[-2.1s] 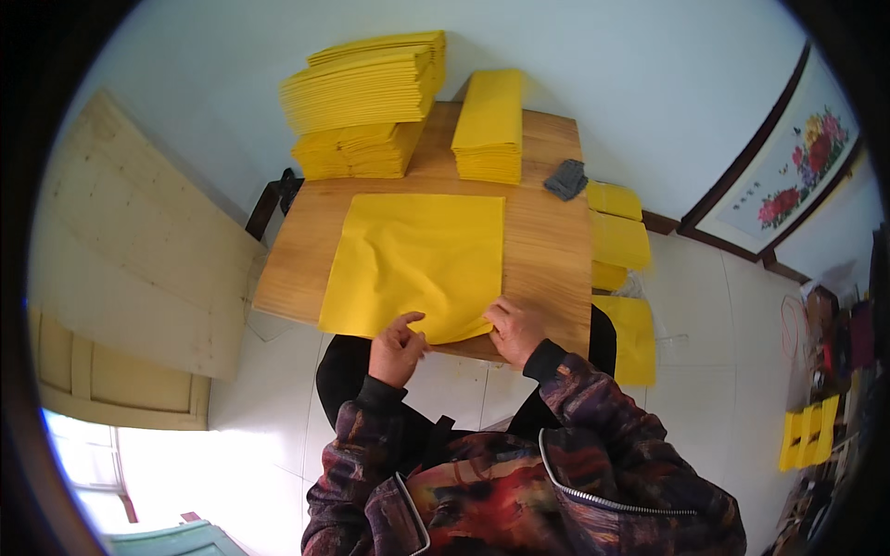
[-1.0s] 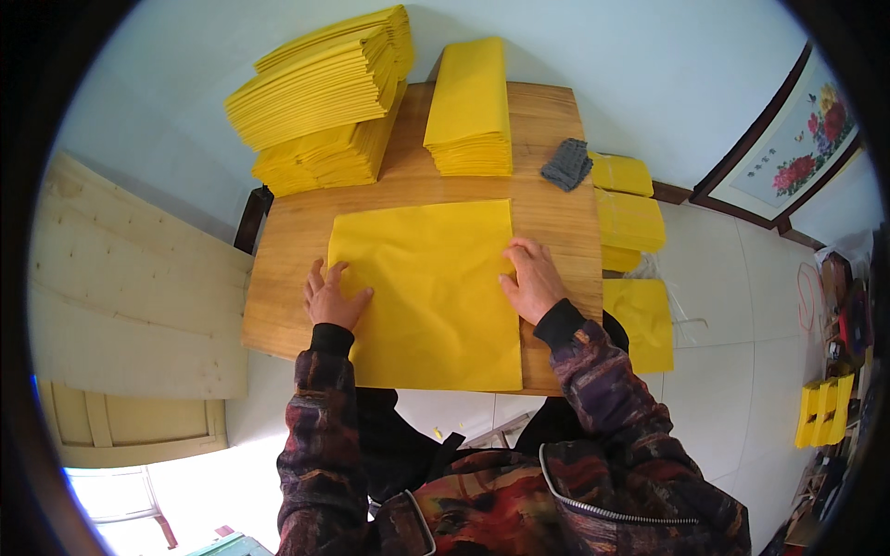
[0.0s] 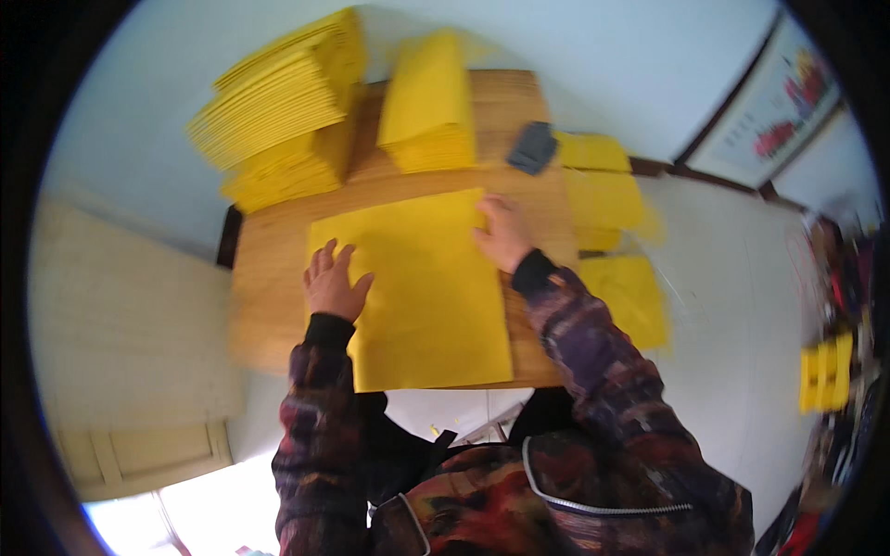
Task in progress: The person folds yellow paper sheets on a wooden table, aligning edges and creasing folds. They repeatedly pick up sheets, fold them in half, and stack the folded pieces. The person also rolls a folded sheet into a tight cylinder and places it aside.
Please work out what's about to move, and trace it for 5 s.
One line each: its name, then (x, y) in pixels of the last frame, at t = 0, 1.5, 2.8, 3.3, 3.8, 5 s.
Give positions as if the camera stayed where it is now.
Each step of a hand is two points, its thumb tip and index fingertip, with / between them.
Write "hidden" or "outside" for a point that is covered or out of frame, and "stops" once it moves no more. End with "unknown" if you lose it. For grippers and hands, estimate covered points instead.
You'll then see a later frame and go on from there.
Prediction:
crumpled yellow paper stack: (626, 299) (615, 307) (634, 297) (689, 291) (715, 295) (308, 365)
left hand: (367, 279)/(350, 249) (475, 307)/(451, 258) (470, 301)/(461, 254) (472, 289)/(467, 245) (481, 279)/(466, 238) (263, 423)/(259, 393)
right hand: (476, 227)/(480, 207) (576, 322)/(598, 307) (617, 313)/(619, 310) (704, 298)/(705, 289) (746, 304)/(738, 284) (293, 362)/(268, 346)

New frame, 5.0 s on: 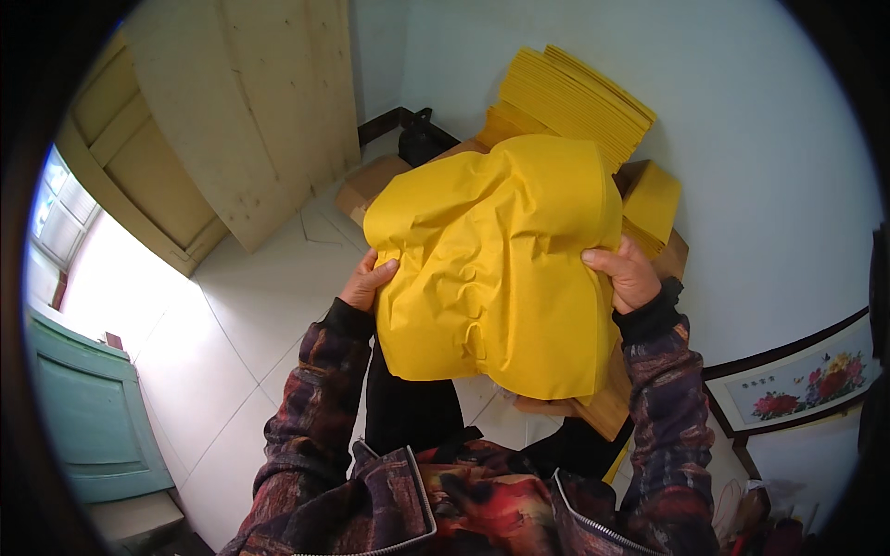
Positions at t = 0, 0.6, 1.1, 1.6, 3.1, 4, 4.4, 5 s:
crumpled yellow paper stack: (494, 264) (452, 247) (417, 194) (428, 211) (401, 216) (407, 194) (410, 223) (397, 190)
left hand: (394, 263)/(401, 241) (365, 233)/(366, 208) (368, 148)/(373, 135) (384, 169)/(390, 163) (358, 171)/(358, 153) (353, 156)/(359, 149) (355, 242)/(331, 220) (356, 203)/(356, 200)
right hand: (589, 255)/(571, 233) (539, 253)/(526, 228) (477, 227)/(473, 213) (496, 234)/(495, 224) (536, 334)/(558, 304) (550, 330)/(570, 304) (550, 329)/(571, 304) (532, 319)/(558, 296)

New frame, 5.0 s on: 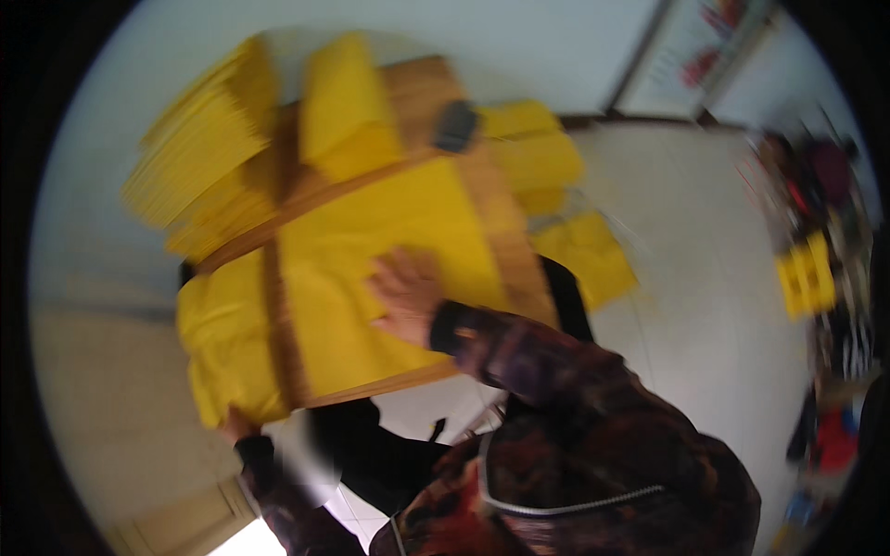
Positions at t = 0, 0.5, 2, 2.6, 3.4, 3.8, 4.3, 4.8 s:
crumpled yellow paper stack: (229, 341) (226, 320) (228, 338) (228, 338) (228, 338) (228, 338) hidden hidden
crumpled yellow paper stack: (587, 260) (587, 260) (586, 261) (604, 240) (636, 189) (209, 224) (192, 361) (227, 342)
left hand: (222, 397)/(223, 388) (253, 353)/(223, 340) (474, 366)/(451, 312) (483, 342)/(459, 301) (491, 319)/(466, 262) (295, 376)/(273, 302) (209, 427)/(201, 416) (230, 396)/(229, 391)
right hand: (379, 326)/(372, 281) (587, 232)/(589, 222) (559, 291)/(564, 284) (618, 265)/(618, 264) (726, 187)/(713, 175) (134, 56)/(147, 83) (168, 253)/(180, 251) (211, 259)/(216, 246)

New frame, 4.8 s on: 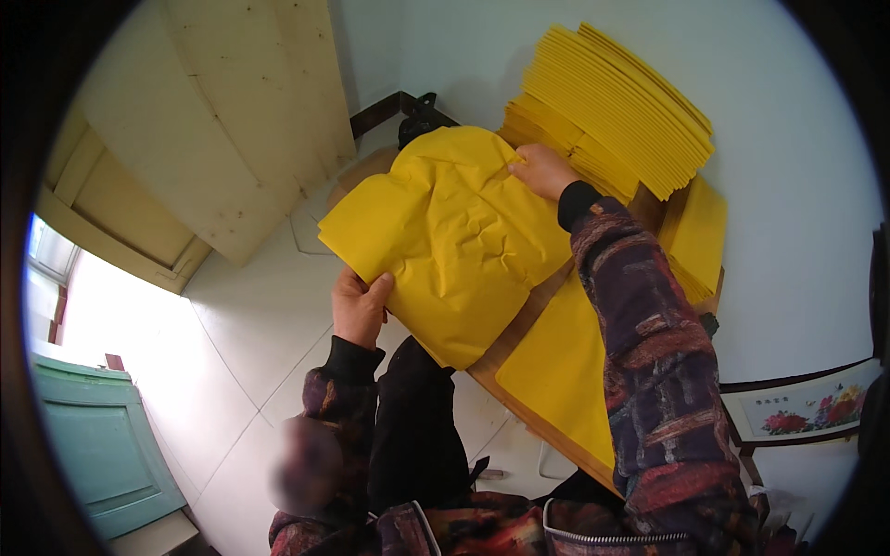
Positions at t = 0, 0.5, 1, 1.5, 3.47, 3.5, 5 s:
left hand: (387, 272)/(385, 263) (360, 247)/(365, 247) (352, 250)/(348, 250) (353, 246)/(345, 246) (485, 278)/(489, 240) (485, 279)/(491, 241) (412, 302)/(404, 272)
right hand: (509, 166)/(518, 162) (503, 172)/(519, 175) (505, 165)/(520, 171) (504, 170)/(514, 176) (602, 412)/(614, 395) (603, 416)/(616, 399) (454, 343)/(448, 313)

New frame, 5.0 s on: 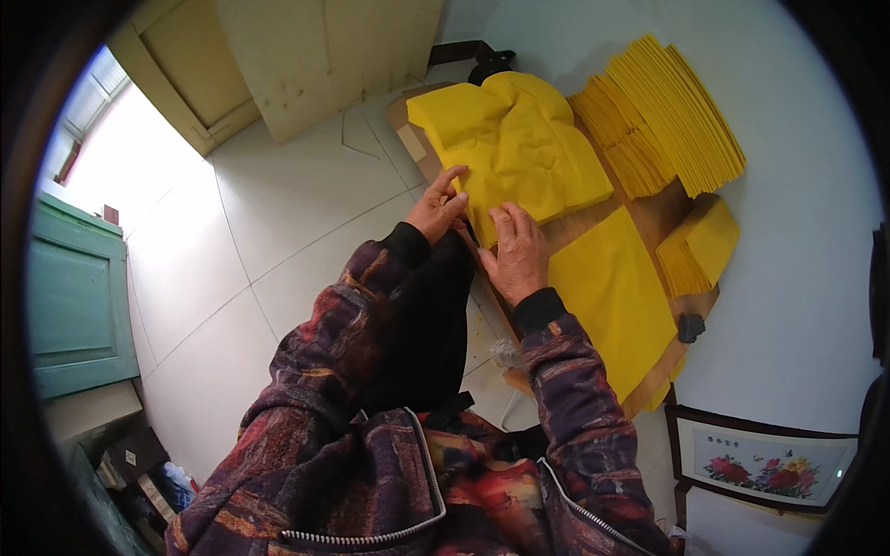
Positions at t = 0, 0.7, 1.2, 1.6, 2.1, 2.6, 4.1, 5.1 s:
left hand: (467, 194)/(465, 171) (474, 218)/(491, 202) (477, 202)/(487, 201) (464, 193)/(467, 197) (454, 194)/(453, 194) (466, 203)/(478, 202) (478, 218)/(488, 209) (480, 220)/(489, 207)
right hand: (490, 244)/(499, 211) (503, 230)/(509, 228) (520, 236)/(519, 223) (533, 318)/(540, 301) (665, 353)/(681, 340) (680, 331)/(683, 326) (509, 234)/(513, 231) (509, 231)/(510, 232)

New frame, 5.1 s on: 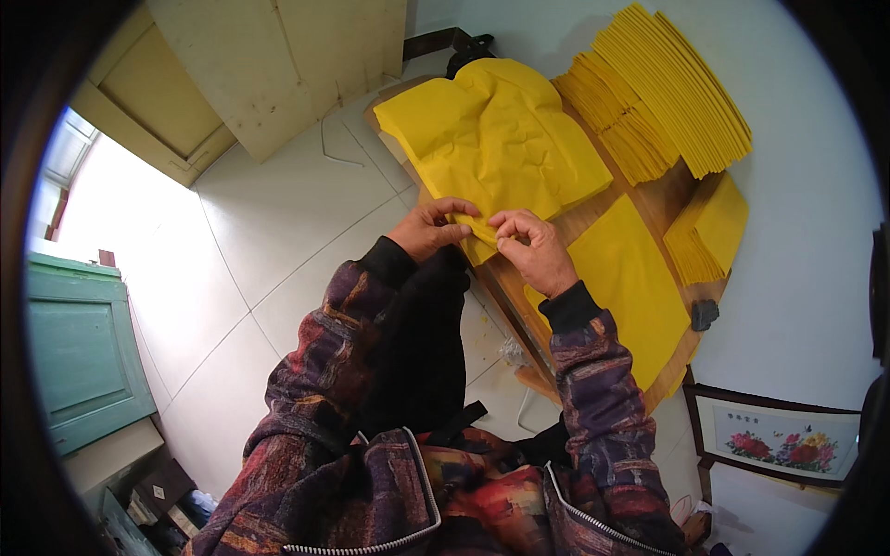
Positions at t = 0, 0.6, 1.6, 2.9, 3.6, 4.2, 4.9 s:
left hand: (469, 230)/(477, 214) (468, 229)/(476, 215) (434, 226)/(444, 211) (470, 227)/(477, 216) (474, 218)/(479, 216) stops
right hand: (501, 240)/(502, 241) (498, 246)/(501, 233) (684, 286)/(683, 290) (501, 233)/(504, 235) (501, 234)/(508, 222) (495, 246)/(498, 239) (494, 253)/(494, 239)

